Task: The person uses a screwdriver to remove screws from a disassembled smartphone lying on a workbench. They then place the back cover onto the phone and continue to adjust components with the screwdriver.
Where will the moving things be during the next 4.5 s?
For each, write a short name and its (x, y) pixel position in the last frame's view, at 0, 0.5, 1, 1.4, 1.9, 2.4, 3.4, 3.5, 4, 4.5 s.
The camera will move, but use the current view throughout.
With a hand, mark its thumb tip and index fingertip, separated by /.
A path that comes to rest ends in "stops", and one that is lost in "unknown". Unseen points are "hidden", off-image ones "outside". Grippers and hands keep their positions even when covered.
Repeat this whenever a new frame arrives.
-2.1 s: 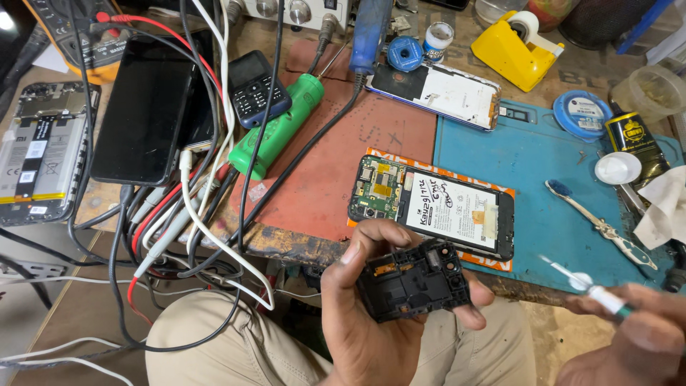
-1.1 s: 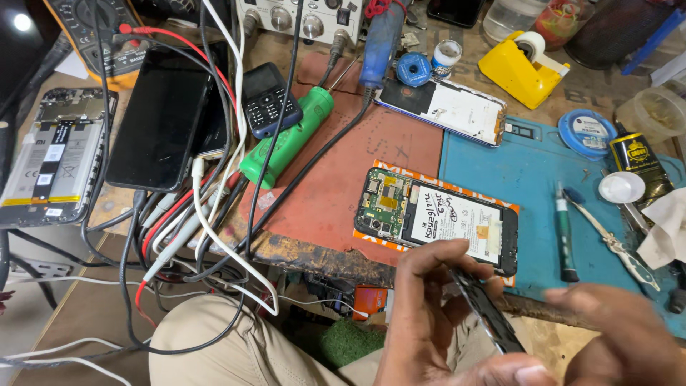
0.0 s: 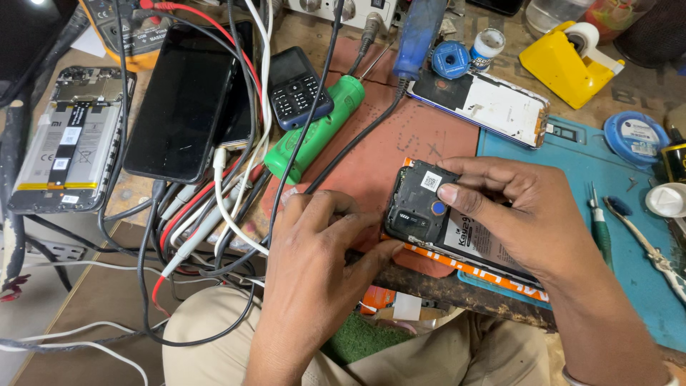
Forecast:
black plastic motherboard cover: (419, 206) (417, 206) (415, 208) (417, 207) (446, 209) (445, 214) (430, 212) (428, 203) (425, 204) (422, 205)
opened smartphone with handwritten battery label: (463, 227) (463, 227) (463, 227) (463, 227) (492, 229) (490, 232) (484, 231) (481, 228) (479, 227) (476, 230)
flat orange and white box: (463, 233) (463, 233) (463, 233) (463, 233) (477, 234) stops
left hand: (391, 251)/(374, 226) (393, 247)/(377, 221) (394, 247)/(379, 221) (400, 246)/(383, 221) (439, 250)/(414, 209) (435, 231)/(422, 223) (417, 226)/(397, 209) (419, 228)/(387, 176) (417, 317)/(426, 220) (415, 317)/(419, 218)
right hand: (449, 196)/(443, 169) (429, 215)/(435, 170) (425, 220)/(433, 171) (424, 213)/(420, 175) (457, 220)/(438, 181) (447, 209)/(432, 189) (447, 199)/(436, 181) (452, 194)/(437, 178) (523, 167)/(531, 142) (591, 269)/(608, 243)

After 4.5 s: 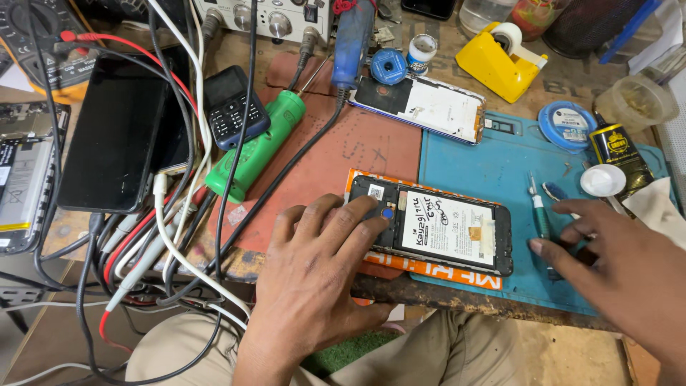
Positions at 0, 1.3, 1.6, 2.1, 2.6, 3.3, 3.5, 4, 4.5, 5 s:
green precision screwdriver: (542, 223) (465, 61) (456, 63) (442, 67) (392, 115) (382, 131) (377, 131) (387, 132) (379, 138) (376, 140)
left hand: (388, 318)/(380, 220) (399, 320)/(381, 223) (402, 319)/(383, 222) (399, 315)/(387, 223) (405, 317)/(390, 223) (400, 313)/(387, 225) (397, 313)/(384, 221) (389, 312)/(382, 222) (392, 307)/(380, 223) (377, 311)/(374, 225)
right hand: (555, 251)/(568, 223) (449, 85)/(478, 48) (437, 91)/(464, 54) (427, 98)/(480, 15) (392, 152)/(430, 48) (372, 171)/(412, 74) (379, 174)/(397, 86) (368, 172)/(402, 76) (368, 180)/(390, 75) (358, 179)/(375, 77)

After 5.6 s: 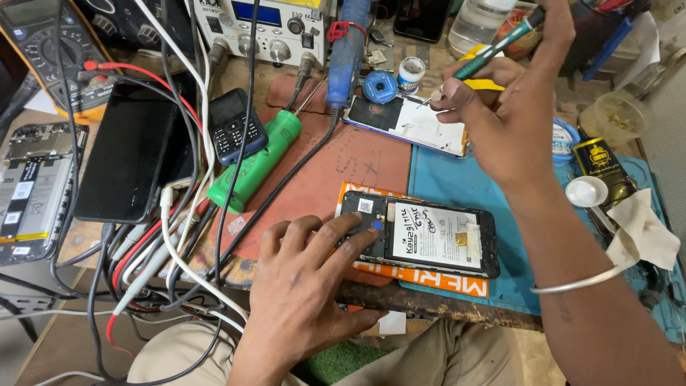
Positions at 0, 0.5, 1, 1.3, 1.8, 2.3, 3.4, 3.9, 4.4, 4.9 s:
green precision screwdriver: (479, 62) (454, 76) (454, 77) (421, 102) (378, 150) (381, 149) (368, 175) (375, 170) (375, 172) (369, 174)
left hand: (373, 317)/(370, 231) (377, 317)/(371, 230) (379, 313)/(374, 228) (383, 311)/(364, 235) (393, 300)/(361, 253) (394, 300)/(362, 250) (391, 297)/(360, 248) (394, 300)/(360, 246) (390, 298)/(359, 246) (387, 298)/(358, 245)
right hand: (449, 83)/(530, 9) (440, 101)/(486, 35) (441, 101)/(494, 30) (416, 122)/(471, 46) (368, 178)/(392, 89) (371, 175)/(398, 88) (367, 206)/(387, 132) (369, 198)/(392, 118) (370, 193)/(394, 117) (371, 204)/(392, 128)

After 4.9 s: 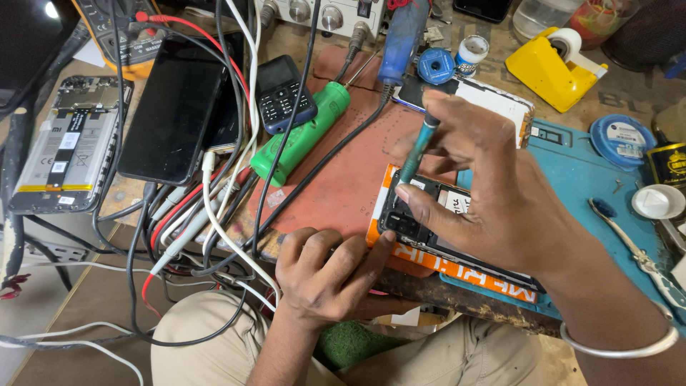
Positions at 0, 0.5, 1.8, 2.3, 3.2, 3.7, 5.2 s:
green precision screwdriver: (414, 159) (420, 161) (448, 145) (446, 153) (556, 65) (557, 72) (448, 137)
left hand: (413, 289)/(390, 232) (415, 291)/(387, 234) (397, 224)/(368, 212) (385, 219)/(371, 215) (349, 191)/(345, 184) (351, 207)/(344, 196) (396, 248)/(399, 221)
right hand: (409, 191)/(449, 110) (403, 190)/(450, 108) (432, 187)/(493, 81) (432, 189)/(493, 83) (535, 85)/(599, 14) (541, 89)/(605, 14) (443, 157)/(472, 73)

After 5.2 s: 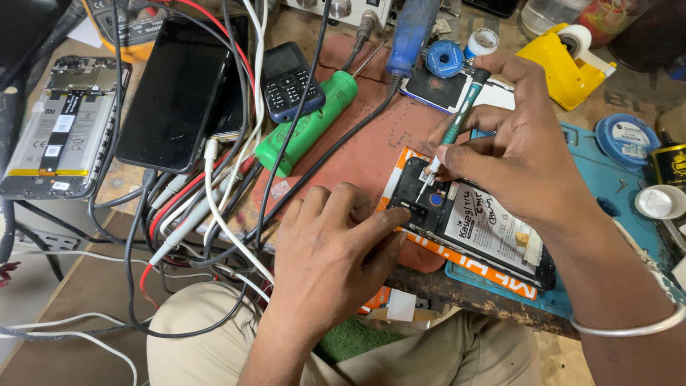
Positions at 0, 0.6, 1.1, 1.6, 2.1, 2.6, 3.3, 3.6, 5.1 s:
green precision screwdriver: (452, 133) (452, 127) (459, 129) (450, 134) (454, 130) (460, 130) (460, 135) (453, 141) (543, 167)
left hand: (397, 243)/(402, 216) (395, 242)/(402, 216) (393, 244)/(400, 215) (408, 217)/(399, 202) (403, 212)/(394, 204) (397, 212)/(388, 198) (396, 211)/(387, 198) (396, 212)/(389, 198) (437, 289)/(414, 214)
right hand: (447, 153)/(479, 68) (444, 139)/(490, 59) (452, 142)/(490, 63) (445, 150)/(482, 65) (436, 166)/(502, 57) (435, 161)/(521, 66) (435, 170)/(529, 74) (427, 179)/(512, 88) (507, 193)/(621, 119)

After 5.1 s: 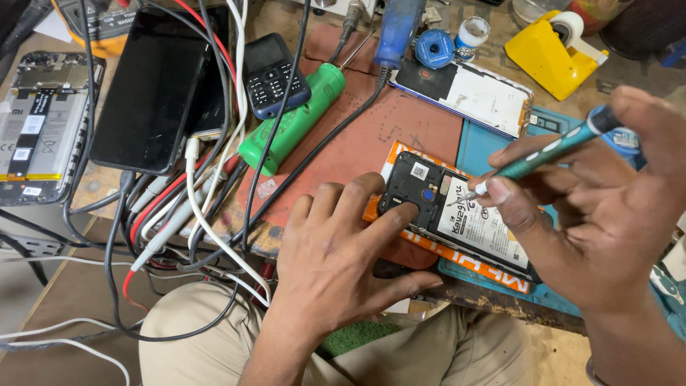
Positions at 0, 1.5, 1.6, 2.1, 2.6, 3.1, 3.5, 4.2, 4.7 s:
green precision screwdriver: (536, 160) (466, 167) (475, 171) (462, 171) (418, 114) (361, 121) (433, 73) (593, 33) (579, 31)
left hand: (431, 284)/(407, 210) (401, 298)/(418, 212) (401, 294)/(419, 210) (399, 299)/(417, 213) (395, 272)/(371, 260) (386, 269)/(378, 256) (379, 270)/(379, 258) (401, 275)/(370, 254) (451, 299)/(418, 187)
right hand: (500, 187)/(615, 109) (455, 200)/(523, 122) (452, 197)/(525, 121) (455, 212)/(506, 130) (407, 155)/(476, 38) (356, 154)/(386, 46) (427, 104)/outside (570, 55)/outside (558, 72)/(654, 13)

